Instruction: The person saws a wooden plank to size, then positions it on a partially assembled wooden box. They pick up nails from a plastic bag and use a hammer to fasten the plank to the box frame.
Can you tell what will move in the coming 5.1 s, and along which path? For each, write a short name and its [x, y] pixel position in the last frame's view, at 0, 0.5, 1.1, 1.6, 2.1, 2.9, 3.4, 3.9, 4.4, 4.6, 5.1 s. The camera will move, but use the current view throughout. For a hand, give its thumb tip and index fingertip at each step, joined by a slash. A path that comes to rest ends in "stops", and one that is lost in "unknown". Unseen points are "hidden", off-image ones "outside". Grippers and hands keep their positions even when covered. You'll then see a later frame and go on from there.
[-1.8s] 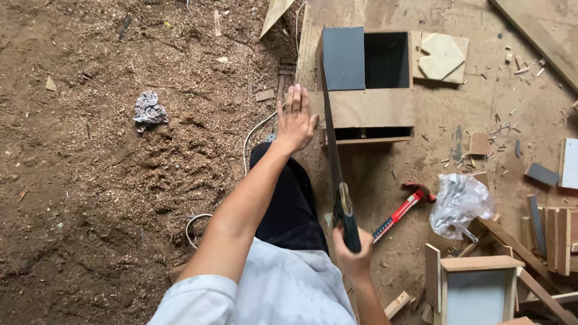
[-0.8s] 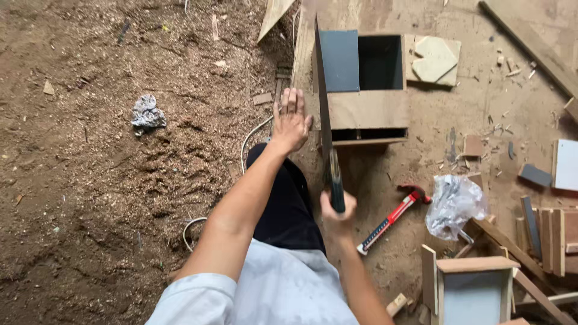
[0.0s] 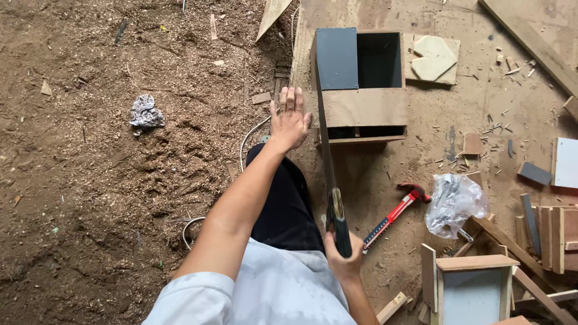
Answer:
hand saw with black and yellow handle: [329, 162] [322, 115] [324, 114] [323, 112] [324, 120] [322, 110] [324, 106] [323, 139] [326, 161] [323, 113] [327, 158]
right hand: [329, 226]/[331, 236] [320, 186]/[325, 197] [323, 197]/[328, 208] [320, 185]/[325, 196] [321, 200]/[324, 209] [321, 187]/[325, 196] [320, 183]/[323, 191] [325, 208]/[327, 216] [325, 225]/[328, 233] [322, 191]/[326, 201] [328, 226]/[330, 233]

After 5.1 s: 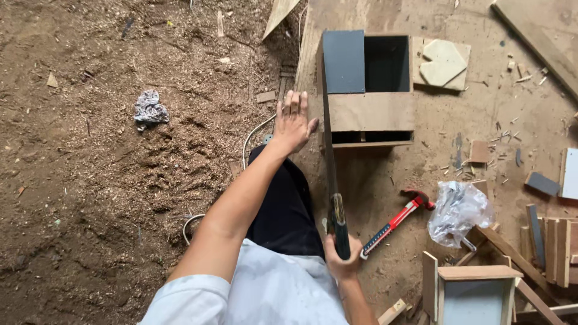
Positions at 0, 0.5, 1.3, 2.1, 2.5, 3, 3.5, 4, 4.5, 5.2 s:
hand saw with black and yellow handle: [330, 164] [327, 154] [328, 165] [324, 119] [325, 166] [325, 132] [323, 105] [326, 119] [328, 163] [324, 137]
small square plywood piece: [312, 108] [307, 115] [305, 115] [304, 115] [301, 119] [303, 121] [302, 117] [305, 115] [306, 116] [303, 119]
left hand: [316, 122]/[303, 93] [308, 112]/[292, 90] [293, 100]/[290, 117] [292, 100]/[290, 116] [290, 103]/[289, 118] [293, 103]/[285, 114] [294, 98]/[289, 112] [295, 97]/[290, 111] [296, 101]/[288, 112] [294, 102]/[289, 117]
right hand: [328, 233]/[330, 240] [325, 223]/[328, 232] [326, 238]/[330, 249] [322, 199]/[323, 208] [324, 234]/[326, 242] [323, 206]/[327, 215] [324, 180]/[327, 191] [323, 194]/[328, 204] [325, 233]/[327, 239] [326, 211]/[328, 219]

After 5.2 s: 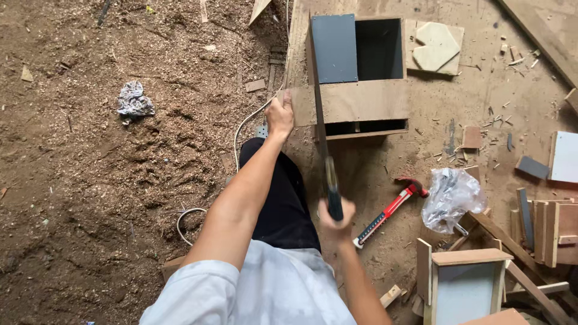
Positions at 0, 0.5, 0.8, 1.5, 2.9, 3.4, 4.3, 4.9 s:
hand saw with black and yellow handle: [321, 125] [326, 162] [320, 96] [409, 133] [427, 140] stops
wooden box with gray panel: [359, 78] [359, 78] [359, 78] [359, 78] [365, 85] [362, 81] [391, 77] [363, 97]
small square plywood piece: [299, 107] [300, 112] [298, 115] [293, 102] [472, 110] [446, 133] [523, 132] [465, 132]
left hand: [289, 90]/[284, 104] [290, 93]/[283, 105] [284, 96]/[279, 103] [278, 94]/[276, 98] [376, 89]/[368, 70] [388, 82]/[367, 91] [390, 98]/[378, 79] [385, 105]/[364, 94]
right hand: [323, 199]/[326, 207] [324, 229]/[326, 236] [321, 170]/[325, 182] [380, 192]/[379, 201] [427, 121]/[437, 120] [417, 141]/[412, 141] [455, 139]/[453, 127] [427, 135]/[423, 132]

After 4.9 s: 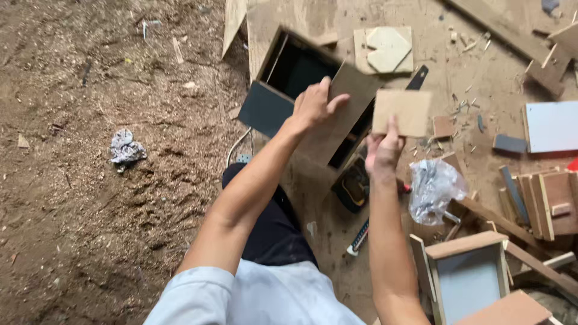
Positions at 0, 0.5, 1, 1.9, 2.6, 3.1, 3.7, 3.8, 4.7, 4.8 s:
wooden box with gray panel: [312, 99] [301, 111] [294, 101] [296, 83] stops
small square plywood piece: [402, 113] [359, 145] [339, 151] [346, 135] [348, 121] stops
left hand: [345, 101]/[326, 94] [321, 112]/[304, 112] [314, 120]/[299, 96] [329, 145]/[320, 99] [328, 144]/[319, 99] [327, 143]/[314, 100] [332, 179]/[328, 175] [335, 178]/[330, 178] [372, 165]/[368, 163] [373, 164]/[369, 163]
right hand: [393, 120]/[390, 118] [360, 153]/[365, 147] [336, 163]/[352, 153] [339, 141]/[352, 132] [350, 150]/[374, 138] [338, 161]/[362, 151] [323, 186]/[326, 166] [335, 186]/[336, 169] [383, 164]/[387, 159] [389, 161]/[393, 156]

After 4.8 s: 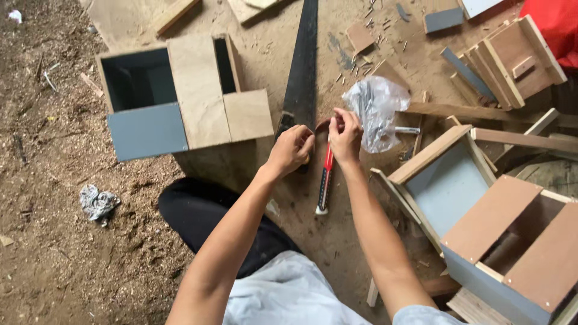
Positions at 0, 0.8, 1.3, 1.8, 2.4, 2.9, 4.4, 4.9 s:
clear plastic bag of nails: [377, 111] [377, 111] [377, 111] [377, 111] [377, 111] [377, 111] [377, 86] [385, 89]
left hand: [313, 137]/[310, 137] [321, 119]/[319, 116] [314, 123]/[312, 121] [305, 124]/[304, 123] [302, 115]/[301, 116] [312, 118]/[308, 115] [300, 121]/[300, 123] [301, 123]/[301, 125]
right hand: [332, 117]/[333, 110] [349, 91]/[349, 86] [342, 85]/[341, 84] [323, 98]/[323, 95] [311, 119]/[313, 107] [318, 120]/[324, 105] [358, 80]/[355, 76] [337, 84]/[335, 76]

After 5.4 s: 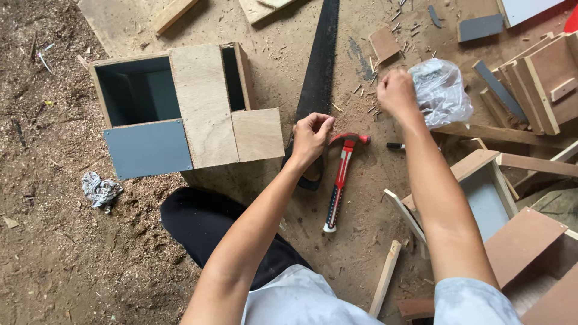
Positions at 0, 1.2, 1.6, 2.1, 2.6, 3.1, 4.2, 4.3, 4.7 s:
small metal nail: hidden [339, 115] [305, 119] [264, 122] [225, 126] stops
left hand: [332, 119]/[331, 121] [333, 120]/[333, 116] [256, 125]/[256, 122] [227, 137]/[217, 129] [202, 145]/[202, 132] [225, 146]/[223, 133] [355, 106]/[353, 103] [349, 105]/[348, 104] [341, 108]/[341, 111]
right hand: [387, 82]/[387, 83] [357, 76]/[361, 76] [363, 73]/[367, 73] [358, 66]/[366, 63] [308, 92]/[313, 91] [292, 110]/[291, 106] [359, 107]/[358, 106] [355, 108]/[353, 105] [376, 80]/[373, 72]

